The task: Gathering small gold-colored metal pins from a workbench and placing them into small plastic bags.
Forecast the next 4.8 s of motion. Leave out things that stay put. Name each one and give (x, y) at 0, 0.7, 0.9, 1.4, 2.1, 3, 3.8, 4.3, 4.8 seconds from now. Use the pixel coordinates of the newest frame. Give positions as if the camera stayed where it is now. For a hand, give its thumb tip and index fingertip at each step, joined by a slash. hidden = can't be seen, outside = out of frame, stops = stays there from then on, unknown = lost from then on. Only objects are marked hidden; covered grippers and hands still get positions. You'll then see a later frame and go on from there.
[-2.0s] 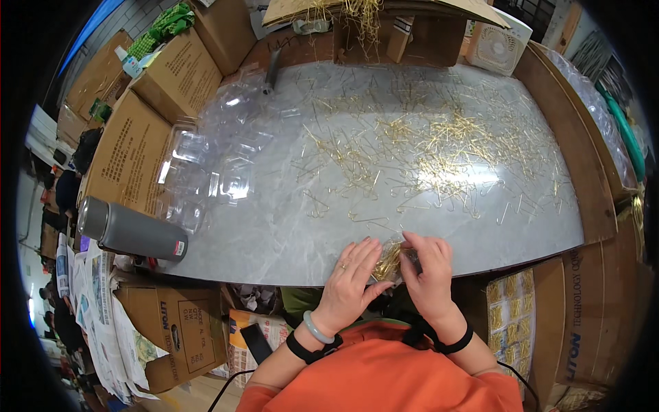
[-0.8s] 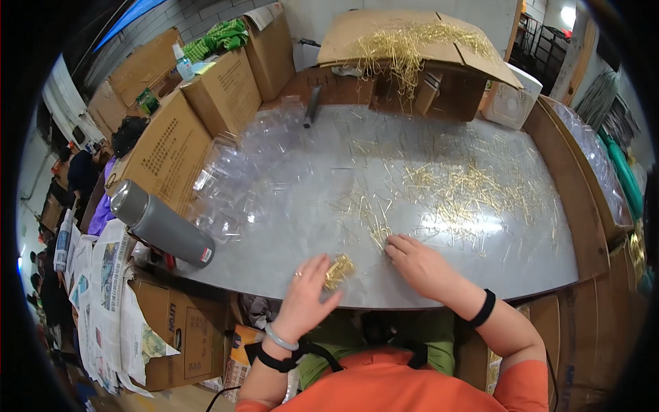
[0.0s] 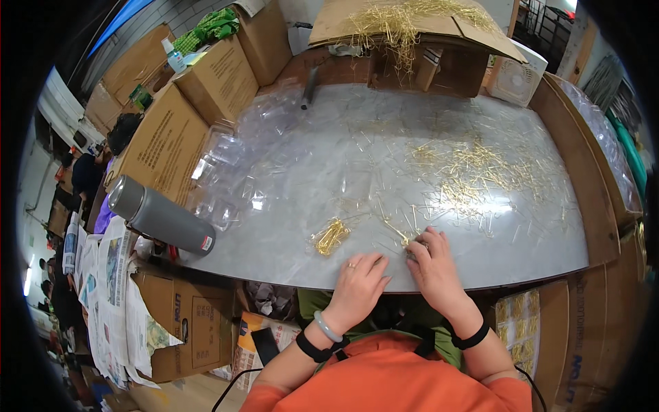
bunch of gold pins: (405, 241) (411, 249) (430, 245) (406, 257) (413, 260) (420, 260) (411, 264) (415, 273) (418, 271)
left hand: (385, 279)/(387, 258) (400, 277)/(403, 252) (405, 269)/(400, 237) (410, 282)/(404, 244) (412, 282)/(406, 252) (412, 277)/(416, 253) (411, 277)/(404, 242) (414, 283)/(420, 260) (414, 281)/(419, 261)
right hand: (405, 267)/(407, 245) (420, 276)/(415, 258) (433, 269)/(437, 246) (422, 272)/(413, 260) (424, 259)/(435, 238) (430, 267)/(427, 254) (431, 272)/(431, 257) (434, 245)/(441, 238) (443, 244)/(445, 230)

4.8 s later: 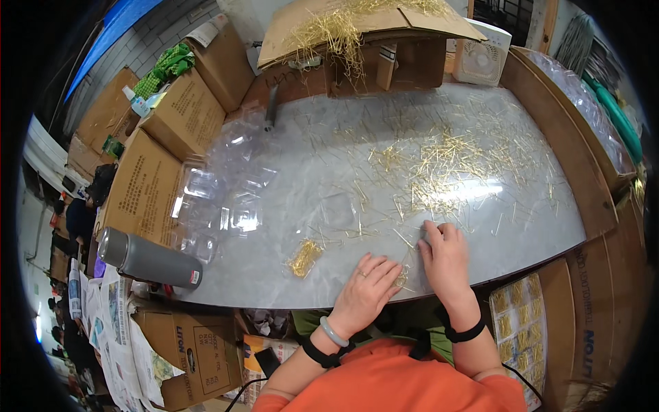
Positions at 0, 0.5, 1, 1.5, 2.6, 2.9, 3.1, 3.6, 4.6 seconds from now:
bunch of gold pins: (399, 278) (396, 279) (396, 280) (400, 279) (399, 277) (398, 278) (398, 277) (396, 277) (374, 281)
left hand: (397, 289)/(399, 268) (395, 289)/(396, 267) (395, 289)/(398, 263) (393, 290)/(399, 269) (394, 288)/(394, 264) (394, 287)/(393, 261) (395, 287)/(395, 261) (394, 287)/(392, 254) (376, 301)/(359, 253)
right hand: (423, 246)/(422, 232) (419, 274)/(421, 250) (420, 259)/(414, 241) (413, 270)/(402, 248) (430, 245)/(424, 225) (428, 246)/(426, 235) (431, 243)/(432, 233) (406, 271)/(401, 257) (385, 292)/(377, 256)

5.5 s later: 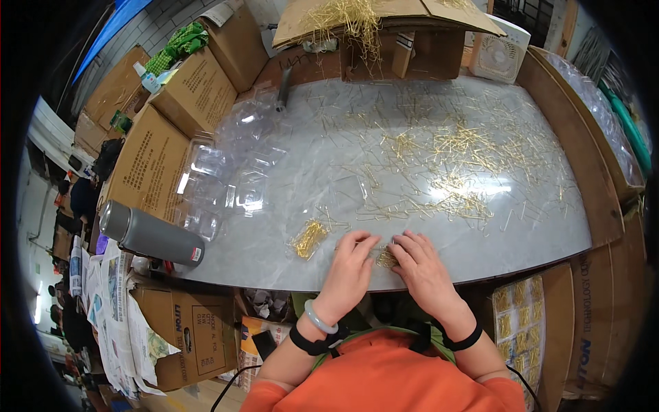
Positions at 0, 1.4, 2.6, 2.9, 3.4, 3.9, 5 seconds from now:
small clear plastic box of gold pins: (309, 238) (309, 238) (309, 238) (313, 240) (360, 274) (378, 285) (386, 319)
bunch of gold pins: (386, 257) (407, 266) (397, 261) (403, 253) (401, 251) (408, 253) (396, 256)
left hand: (369, 263)/(377, 237) (392, 272)/(404, 246) (284, 250)/(289, 255) (289, 244)/(296, 248) (327, 272)/(336, 269) (358, 277)/(359, 266) (369, 298)/(386, 300)
right hand: (397, 267)/(394, 244) (410, 273)/(415, 240) (419, 269)/(409, 254) (422, 259)/(415, 245) (411, 273)/(411, 249) (403, 285)/(405, 260) (415, 265)/(405, 247)

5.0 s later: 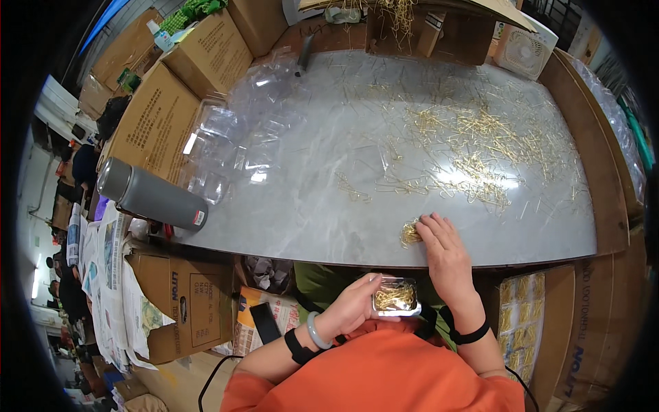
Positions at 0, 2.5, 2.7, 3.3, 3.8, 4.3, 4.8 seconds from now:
small clear plastic box of gold pins: (395, 298) (413, 245) (412, 246) (414, 247) (399, 247) (407, 250) (412, 248)
left hand: (378, 275)/(395, 279) (405, 259)/(404, 233) (406, 260)/(403, 231) (407, 263)/(407, 231) (403, 274)/(385, 220) (400, 274)/(400, 229) (407, 271)/(404, 231)
right hand: (429, 245)/(421, 224) (426, 252)/(432, 232) (420, 248)/(427, 226) (423, 256)/(428, 239) (389, 258)/(405, 229) (398, 255)/(411, 228) (407, 259)/(415, 226)

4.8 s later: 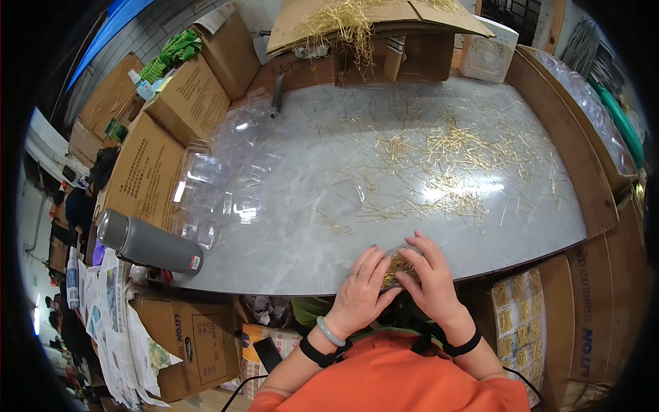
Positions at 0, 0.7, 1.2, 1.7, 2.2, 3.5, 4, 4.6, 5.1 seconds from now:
small clear plastic box of gold pins: (396, 270) (387, 270) (389, 264) (393, 262) (399, 258) (389, 259) (389, 257) (380, 262) (383, 266)
left hand: (396, 292)/(387, 255) (378, 289)/(361, 235) (390, 280)/(381, 248) (390, 281)/(380, 244) (391, 281)/(389, 250) (394, 283)/(386, 248) (393, 282)/(387, 252) (390, 285)/(365, 241) (394, 284)/(391, 250)
right hand: (394, 281)/(397, 249) (387, 283)/(392, 252) (397, 285)/(402, 242) (399, 275)/(399, 249) (408, 271)/(413, 265) (411, 263)/(410, 252) (408, 263)/(408, 246) (399, 267)/(398, 254) (406, 255)/(407, 248)

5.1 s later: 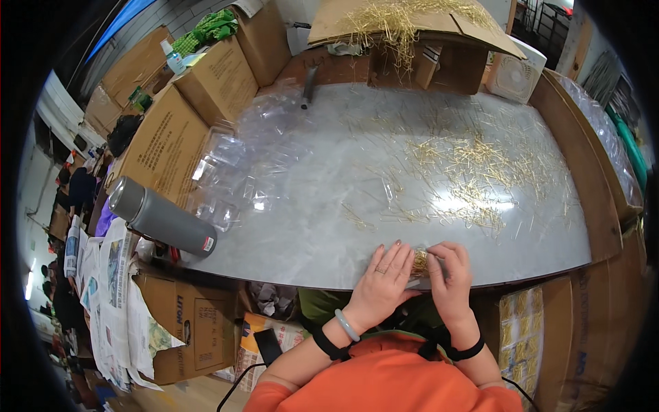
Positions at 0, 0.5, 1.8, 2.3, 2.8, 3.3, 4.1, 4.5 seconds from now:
small clear plastic box of gold pins: (417, 264) (330, 261) (388, 216) stops
small bunch of gold pins: hidden hidden (392, 246) (408, 252) (411, 259) (404, 267) (413, 262) hidden
left hand: (410, 286)/(412, 252) (331, 276)/(328, 247) (383, 283)/(375, 261) (411, 278)/(401, 237) (410, 273)/(405, 243) (404, 279)/(405, 239) (406, 277)/(411, 248) (405, 268)/(410, 247)
right hand: (427, 258)/(429, 251) (363, 249)/(364, 225) (410, 268)/(401, 250) (419, 270)/(415, 253) (436, 247)/(429, 226) (424, 277)/(414, 262) (422, 275)/(422, 248) (412, 274)/(409, 242)

